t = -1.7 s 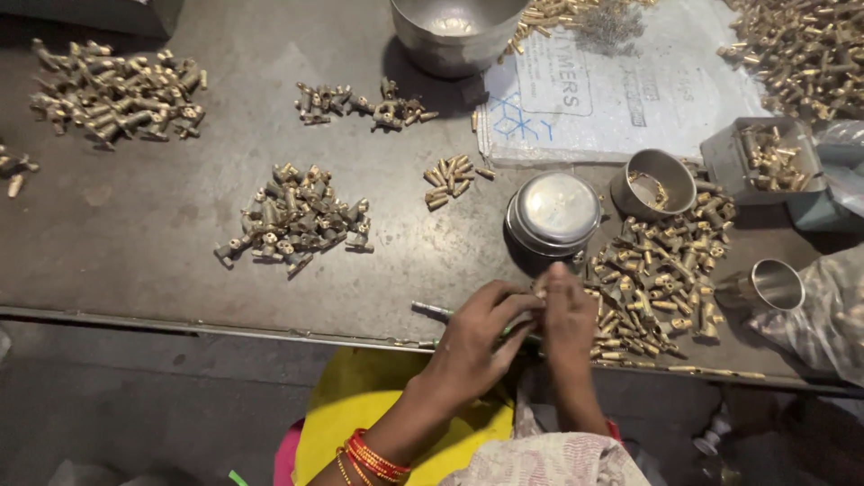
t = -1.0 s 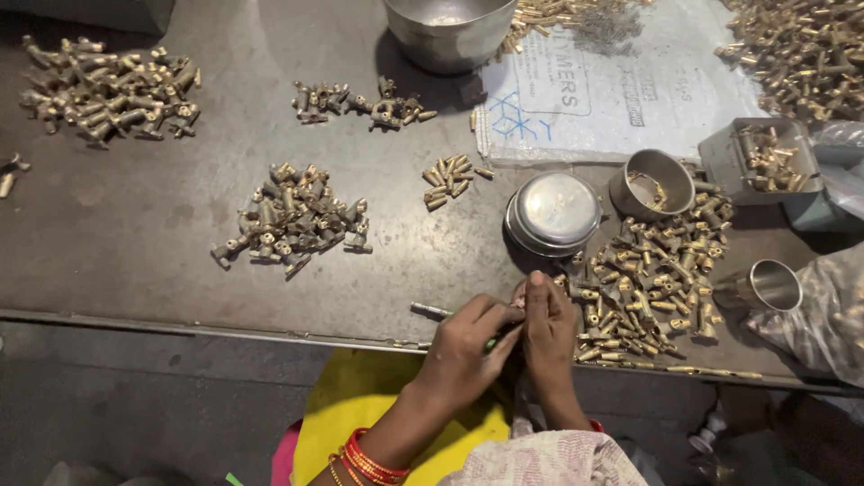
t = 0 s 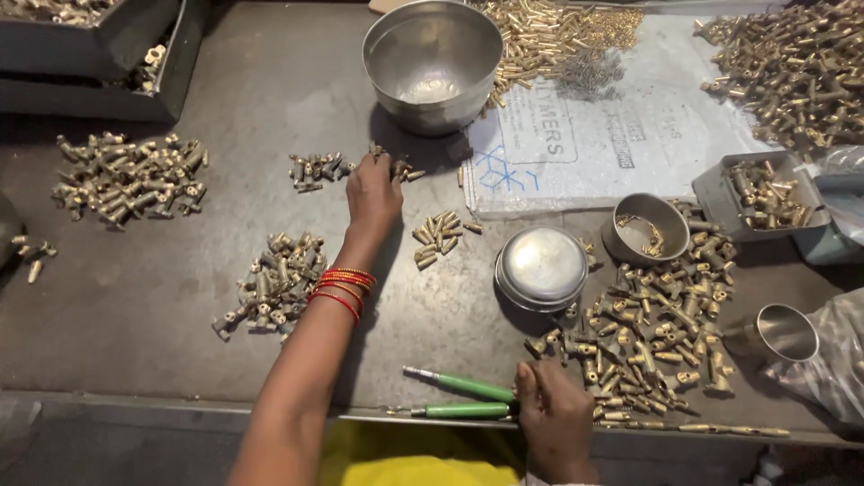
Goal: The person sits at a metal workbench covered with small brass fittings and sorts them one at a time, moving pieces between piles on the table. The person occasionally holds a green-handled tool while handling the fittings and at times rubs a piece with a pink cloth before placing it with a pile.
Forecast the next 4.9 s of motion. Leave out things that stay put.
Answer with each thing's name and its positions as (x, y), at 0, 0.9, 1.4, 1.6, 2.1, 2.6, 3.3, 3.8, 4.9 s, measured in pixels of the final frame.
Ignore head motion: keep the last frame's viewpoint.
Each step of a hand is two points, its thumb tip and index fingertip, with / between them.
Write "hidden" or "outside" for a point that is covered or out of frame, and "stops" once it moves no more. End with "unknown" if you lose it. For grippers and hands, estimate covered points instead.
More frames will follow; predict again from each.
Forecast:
small brass pin: (414, 175) (414, 175) (414, 175) (414, 175) (425, 196) (501, 339) (518, 408) (339, 214) hidden
flanged brass fitting: (382, 158) (283, 221) hidden hidden hidden hidden hidden hidden hidden
left hand: (396, 178)/(389, 165) (289, 225)/(279, 213) (308, 235)/(300, 218) (376, 190)/(381, 174) (430, 204)/(424, 188) (486, 357)/(484, 345) (501, 436)/(494, 422) (339, 218)/(332, 211) (392, 204)/(393, 182)
right hand: (522, 366)/(527, 382) (516, 365)/(526, 384) (514, 366)/(526, 387) (514, 367)/(522, 380) (517, 361)/(526, 376) (564, 339)/(538, 326) (533, 374)/(516, 396) (547, 376)/(542, 393) (527, 366)/(536, 384)

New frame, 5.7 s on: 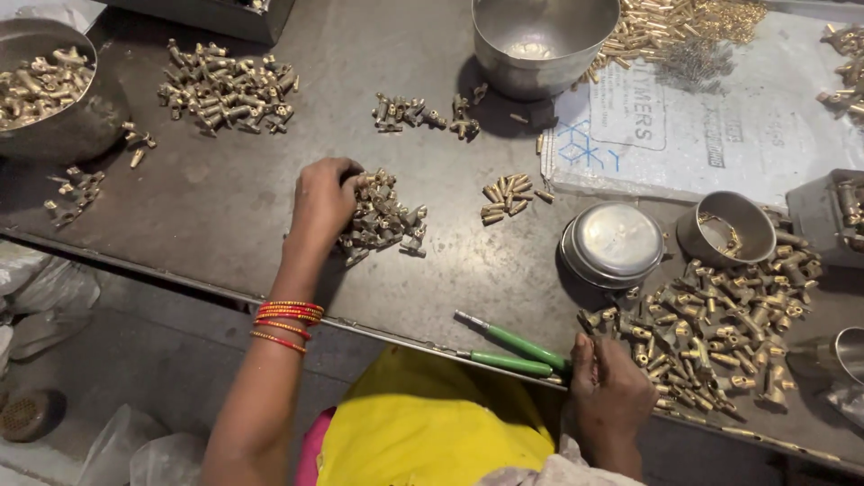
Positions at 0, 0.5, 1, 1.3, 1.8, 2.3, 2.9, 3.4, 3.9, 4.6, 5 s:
small brass pin: hidden (514, 163) (523, 148) (564, 188) (620, 315) (619, 352) (498, 159) hidden hidden hidden hidden
flanged brass fitting: hidden hidden hidden hidden hidden hidden hidden hidden (481, 131) (340, 142) (315, 160)
left hand: (359, 175)/(354, 166) (483, 171)/(496, 161) (512, 148)/(518, 142) (556, 190)/(558, 181) (607, 328)/(608, 314) (606, 363)/(607, 345) (494, 152)/(494, 145) (498, 115)/(503, 115) (479, 124)/(481, 110) (351, 148)/(337, 135) (334, 164)/(312, 162)
right hand: (581, 337)/(592, 363) (582, 339)/(591, 361) (590, 336)/(599, 356) (624, 328)/(609, 328) (649, 311)/(623, 307) (667, 329)/(636, 331) (645, 352)/(633, 367) (635, 344)/(636, 364) (634, 342)/(635, 363) (624, 340)/(625, 361) (625, 343)/(624, 356)

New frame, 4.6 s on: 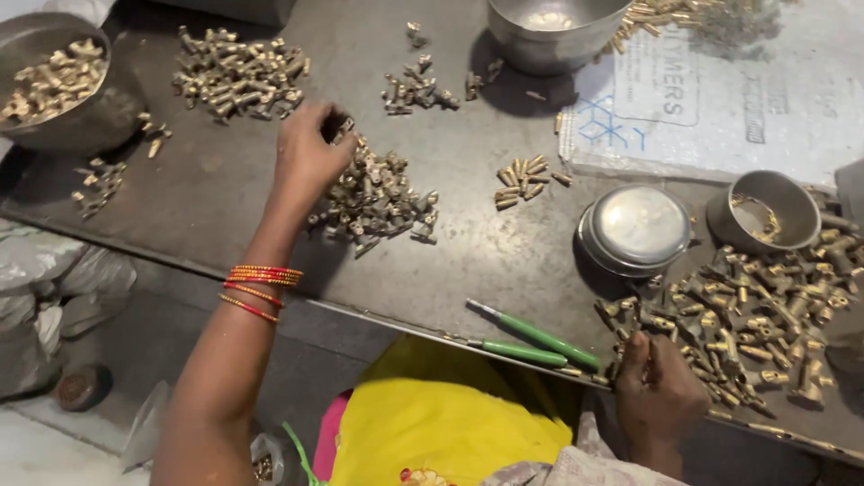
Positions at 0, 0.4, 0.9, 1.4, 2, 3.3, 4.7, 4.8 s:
small brass pin: (536, 96) (536, 96) (536, 96) (551, 112) (572, 135) (614, 373) hidden hidden
flanged brass fitting: (344, 130) (323, 148) (334, 146) hidden hidden hidden hidden hidden
left hand: (356, 135)/(342, 122) (342, 152)/(321, 150) (347, 142)/(339, 136) (534, 122)/(550, 101) (566, 143)/(572, 131) (600, 382)/(607, 363) (470, 84)/(474, 70) (472, 91)/(475, 74)
right hand: (638, 333)/(639, 354) (638, 336)/(638, 350) (641, 341)/(644, 358) (647, 346)/(647, 372) (652, 339)/(656, 366) (657, 341)/(629, 350) (635, 338)/(642, 360) (633, 338)/(641, 361)

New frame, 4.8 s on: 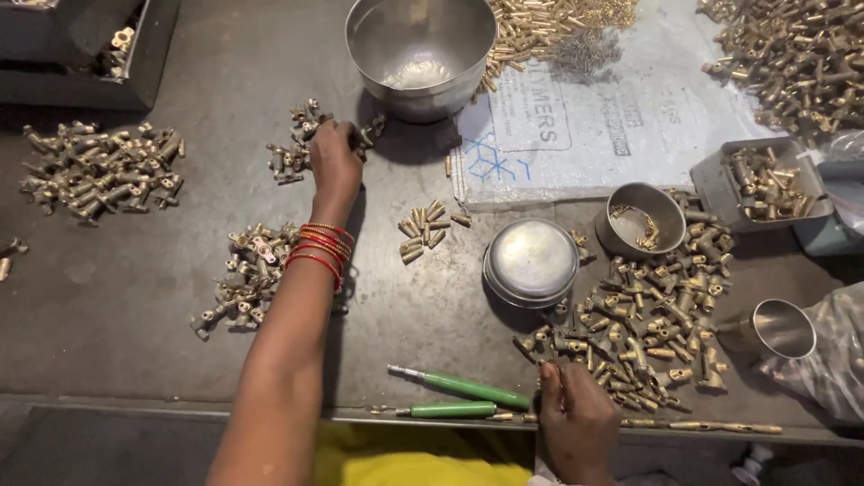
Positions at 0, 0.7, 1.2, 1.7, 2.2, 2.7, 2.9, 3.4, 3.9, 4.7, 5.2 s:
small brass pin: (448, 166) (448, 166) (448, 166) (459, 204) (474, 262) (513, 367) (524, 390) (529, 405) (359, 187) hidden hidden
flanged brass fitting: (362, 138) (199, 239) hidden hidden hidden hidden hidden hidden hidden hidden hidden
flanged brass fitting: hidden (373, 125) (373, 125) (373, 125) (373, 125) (373, 125) (373, 125) (373, 125) (373, 125) (370, 127) (305, 161)
left hand: (352, 149)/(350, 133) (209, 236)/(195, 237) (325, 209)/(326, 199) (436, 162)/(435, 154) (464, 266)/(467, 251) (507, 389)/(506, 376) (507, 410)/(505, 399) (503, 419)/(501, 407) (361, 190)/(356, 183) (376, 141)/(367, 128) (355, 122)/(355, 86)
right hand: (546, 366)/(558, 387) (542, 365)/(549, 375) (546, 368)/(553, 379) (549, 367)/(555, 383) (576, 359)/(568, 353) (542, 359)/(521, 357) (558, 361)/(535, 373) (560, 361)/(540, 377) (577, 370)/(572, 379) (567, 366)/(566, 377) (567, 364)/(566, 374)

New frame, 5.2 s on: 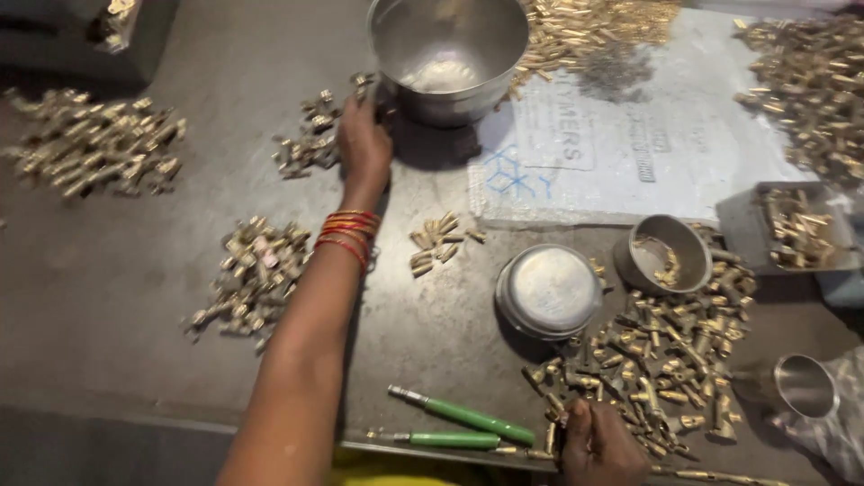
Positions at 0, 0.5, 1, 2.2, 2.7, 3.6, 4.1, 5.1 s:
flanged brass fitting: (313, 164) (202, 216) (190, 277) hidden hidden hidden hidden hidden
flanged brass fitting: hidden hidden hidden (336, 167) (336, 167) (336, 167) (367, 178) (310, 265)
left hand: (367, 124)/(370, 86) (206, 216)/(196, 202) (191, 269)/(182, 260) (413, 278)/(414, 264) (508, 455)/(511, 428) (309, 140)/(316, 136) (355, 171)/(353, 154) (322, 248)/(315, 245)
right hand: (574, 401)/(571, 410) (573, 394)/(569, 405) (578, 403)/(576, 409) (580, 407)/(576, 417) (534, 398)/(522, 411) (585, 394)/(585, 400) (584, 388)/(584, 392) (576, 389)/(578, 403)

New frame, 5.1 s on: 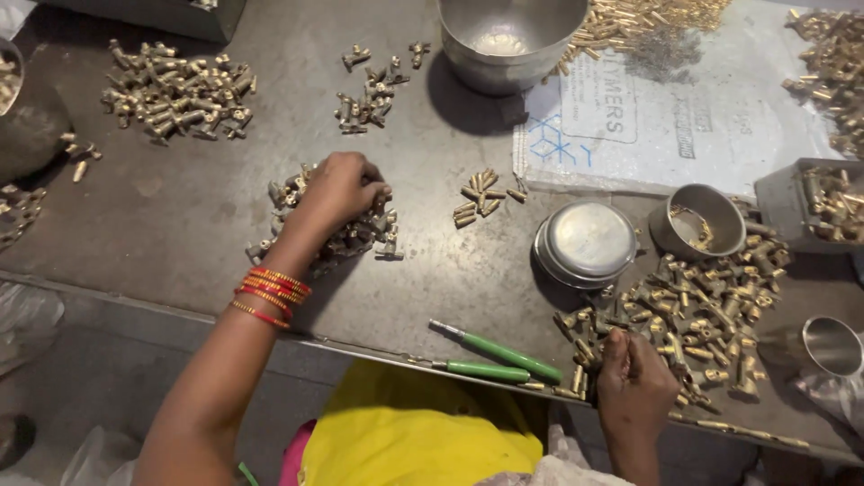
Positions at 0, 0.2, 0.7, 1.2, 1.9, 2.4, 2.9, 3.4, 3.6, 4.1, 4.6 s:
flanged brass fitting: hidden hidden hidden hidden hidden hidden (351, 109) (352, 132) (372, 176) hidden hidden
small brass pin: hidden hidden hidden hidden hidden hidden hidden hidden hidden (479, 193) (496, 234)
left hand: (386, 184)/(380, 182) (414, 180)/(412, 169) (461, 188)/(456, 183) (558, 341)/(563, 321) (361, 123)/(359, 114) (339, 73)/(337, 70) (359, 103)/(343, 101) (360, 144)/(357, 122) (378, 183)/(378, 167) (482, 203)/(477, 192) (484, 242)/(487, 227)
right hand: (615, 331)/(614, 347) (615, 332)/(613, 345) (619, 330)/(616, 341) (596, 316)/(575, 316) (660, 340)/(638, 350) (602, 340)/(599, 345) (597, 341)/(591, 355) (599, 334)/(598, 340) (598, 333)/(599, 344) (549, 321)/(548, 335) (586, 277)/(557, 269)

